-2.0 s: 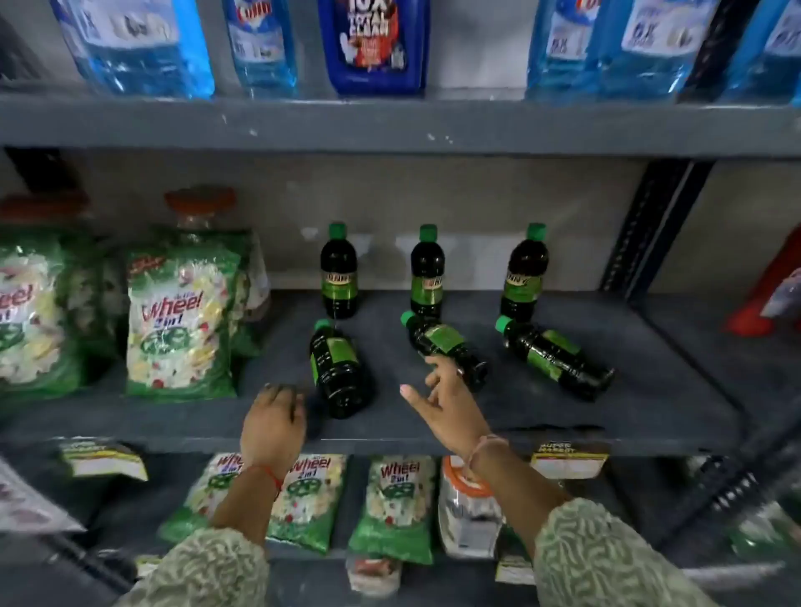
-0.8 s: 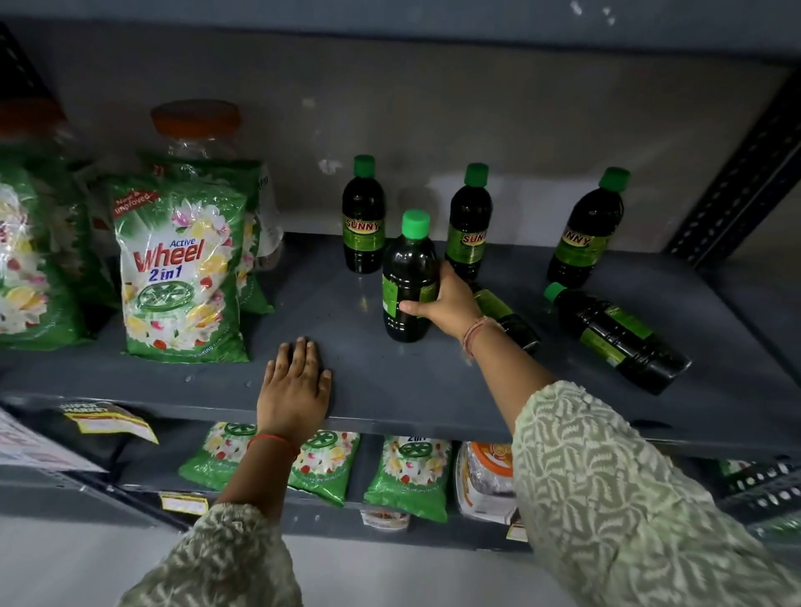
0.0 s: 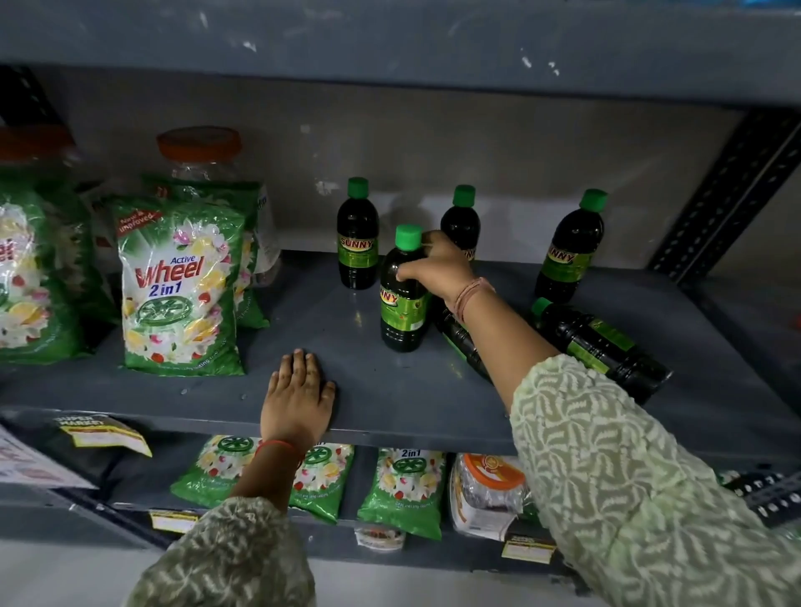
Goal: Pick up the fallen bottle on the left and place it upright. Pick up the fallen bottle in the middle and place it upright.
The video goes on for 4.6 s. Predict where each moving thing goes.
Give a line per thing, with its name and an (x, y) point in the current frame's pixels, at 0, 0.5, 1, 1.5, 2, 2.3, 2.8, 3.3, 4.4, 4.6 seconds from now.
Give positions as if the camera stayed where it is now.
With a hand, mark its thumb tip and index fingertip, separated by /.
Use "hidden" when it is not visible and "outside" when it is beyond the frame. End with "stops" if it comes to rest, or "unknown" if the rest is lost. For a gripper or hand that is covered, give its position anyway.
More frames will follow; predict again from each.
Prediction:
dark Sunny bottle with green cap: (404, 292) (406, 293) (404, 293) (399, 326) (393, 356) stops
dark Sunny bottle with green cap: (461, 338) (461, 338) (461, 338) (461, 338) (461, 338) (461, 338) (483, 294) (484, 300) stops
right hand: (391, 273)/(412, 245) (400, 277)/(411, 243) (397, 273)/(405, 251) (386, 319)/(399, 291) (379, 352)/(394, 315) (453, 298)/(477, 291) (450, 311)/(494, 296) (464, 273)/(494, 277) (468, 284)/(494, 253) (479, 288)/(486, 264)

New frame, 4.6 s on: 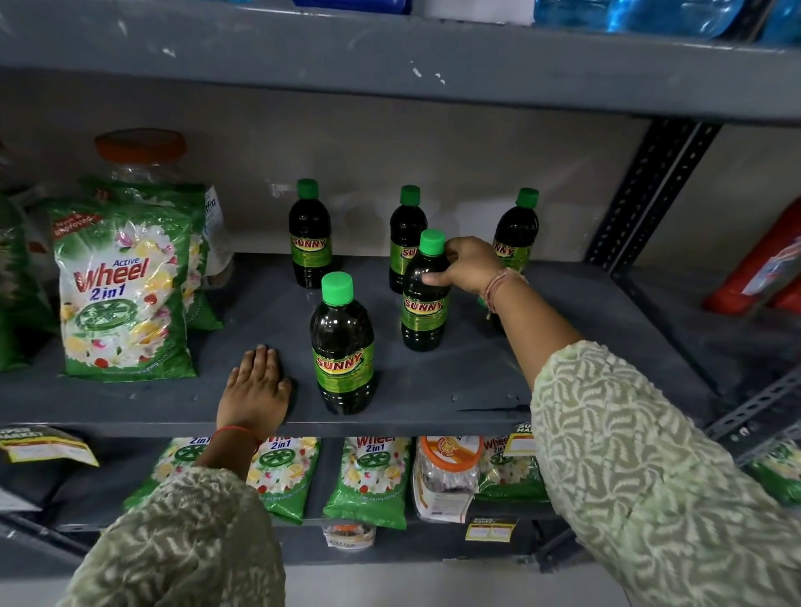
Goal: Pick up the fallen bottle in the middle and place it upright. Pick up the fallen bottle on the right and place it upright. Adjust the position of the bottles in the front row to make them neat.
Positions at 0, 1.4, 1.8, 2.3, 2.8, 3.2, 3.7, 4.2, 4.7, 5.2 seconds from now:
dark Sunny bottle with green cap: (425, 294) (427, 351) stops
dark Sunny bottle with green cap: hidden (529, 328) (512, 291) (498, 290) (493, 294) (492, 293) (489, 294) (498, 325) (508, 354) (501, 349)
left hand: (283, 373)/(269, 342) (287, 375)/(275, 345) (287, 375)/(275, 346) (288, 375)/(276, 344) (288, 374)/(276, 344) (288, 373)/(276, 343) (288, 373)/(276, 342) (288, 374)/(275, 345) (286, 374)/(275, 347) (440, 423)/(385, 399)
right hand: (423, 280)/(430, 258) (498, 326)/(515, 315) (488, 280)/(532, 265) (478, 273)/(517, 257) (489, 272)/(500, 250) (492, 280)/(499, 249) (474, 285)/(490, 259) (477, 305)/(490, 290) (488, 331)/(500, 309) (465, 405)/(517, 369)

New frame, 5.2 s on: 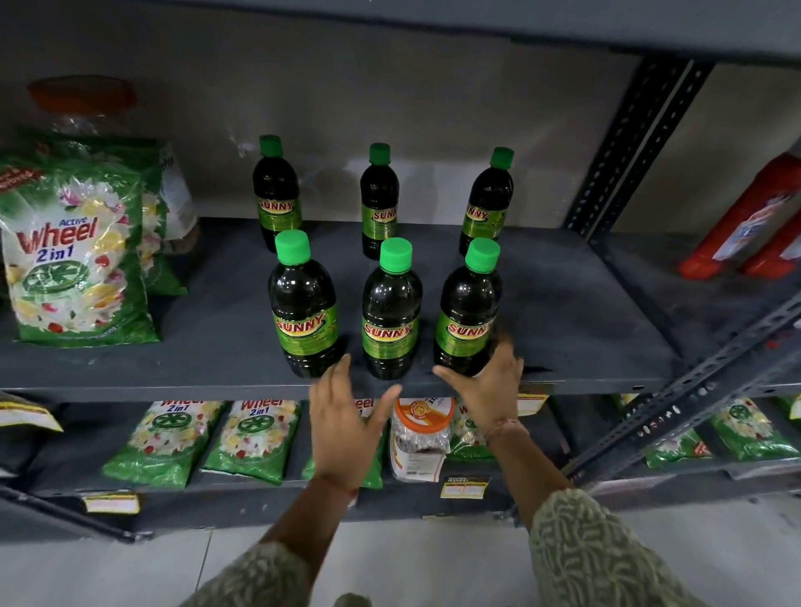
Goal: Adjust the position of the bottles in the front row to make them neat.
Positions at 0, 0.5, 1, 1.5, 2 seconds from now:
dark Sunny bottle with green cap: (303, 309) (303, 309) (303, 309) (304, 311) (251, 311)
dark Sunny bottle with green cap: (468, 312) (528, 315) (550, 316) (558, 314) (558, 314)
left hand: (400, 383)/(351, 362) (407, 371)/(357, 349) (407, 370)/(360, 349) (348, 368)/(275, 345) (296, 366)/(240, 337)
right hand: (432, 367)/(485, 332) (493, 367)/(529, 351) (516, 367)/(548, 346) (392, 386)/(434, 326) (369, 374)/(394, 335)

